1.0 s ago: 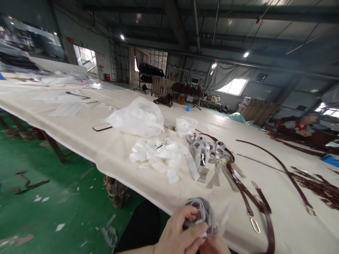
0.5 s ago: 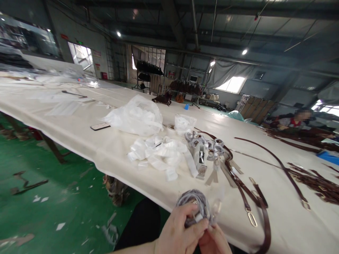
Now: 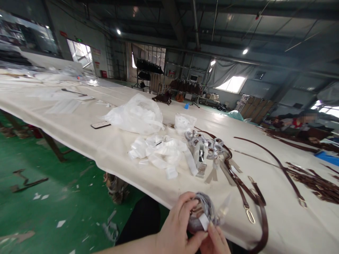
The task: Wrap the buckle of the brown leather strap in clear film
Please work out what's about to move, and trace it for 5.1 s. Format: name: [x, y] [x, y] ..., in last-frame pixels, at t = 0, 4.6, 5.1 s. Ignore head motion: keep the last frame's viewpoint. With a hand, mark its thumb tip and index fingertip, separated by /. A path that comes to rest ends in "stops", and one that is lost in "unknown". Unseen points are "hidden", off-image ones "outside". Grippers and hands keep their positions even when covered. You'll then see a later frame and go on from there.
clear film sleeve: hidden [176, 196] [183, 213]
left hand: [199, 231]/[199, 204] [168, 166]/[179, 174] [190, 195]/[190, 196]

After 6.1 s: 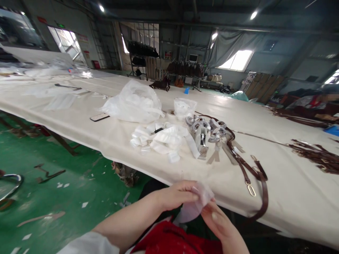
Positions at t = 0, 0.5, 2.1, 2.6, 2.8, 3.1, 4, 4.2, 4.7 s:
clear film sleeve: [195, 202] [199, 202] [193, 200] hidden hidden hidden [221, 231] [213, 239] [201, 219]
brown leather strap with buckle: [265, 198] [265, 198] [265, 198] [265, 198] [275, 197] [271, 199] [254, 209] [265, 218] [233, 200]
left hand: [205, 199]/[214, 204] [197, 183]/[199, 185] [201, 189]/[190, 189] unknown
right hand: [211, 214]/[196, 198] [199, 198]/[196, 202] [196, 202]/[195, 199] unknown

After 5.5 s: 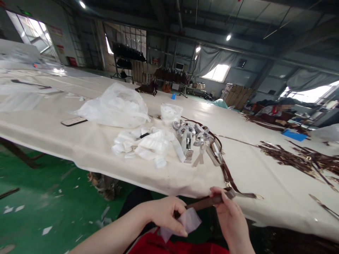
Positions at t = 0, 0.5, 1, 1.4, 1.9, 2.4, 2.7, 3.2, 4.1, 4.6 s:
clear film sleeve: [184, 223] [186, 220] [184, 218] [186, 216] [188, 228] [190, 215] [192, 221] [192, 219] [193, 220] [195, 222]
brown leather strap with buckle: [206, 203] [207, 202] [232, 209] [224, 209] [223, 214] [215, 208] [216, 211] [213, 211] [211, 215] [216, 218]
left hand: [190, 241]/[185, 235] [189, 236]/[185, 229] [183, 231]/[178, 226] [191, 231]/[185, 229] [198, 231]/[198, 231] [197, 209]/[183, 218] [197, 207]/[188, 230] [199, 218]/[186, 227] [199, 224]/[192, 231] [201, 225]/[197, 234]
right hand: [223, 193]/[215, 189] [217, 204]/[211, 201] [249, 207]/[243, 204] [238, 207]/[232, 203] [237, 210]/[230, 203] [226, 211]/[219, 195] [224, 210]/[217, 201] [223, 208]/[213, 207] [224, 207]/[216, 202] [215, 214]/[216, 208]

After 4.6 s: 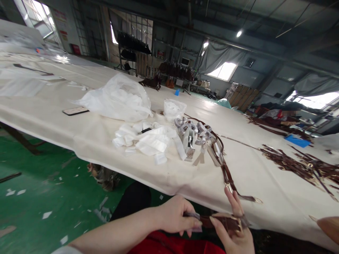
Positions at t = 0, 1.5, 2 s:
clear film sleeve: [194, 223] [186, 226] [177, 222]
brown leather strap with buckle: [218, 222] [215, 222] [211, 223]
left hand: [200, 226]/[195, 235] [195, 241]/[195, 244] [191, 211]/[188, 233]
right hand: [215, 217]/[216, 210] [231, 214]/[226, 197] [220, 218]/[214, 209]

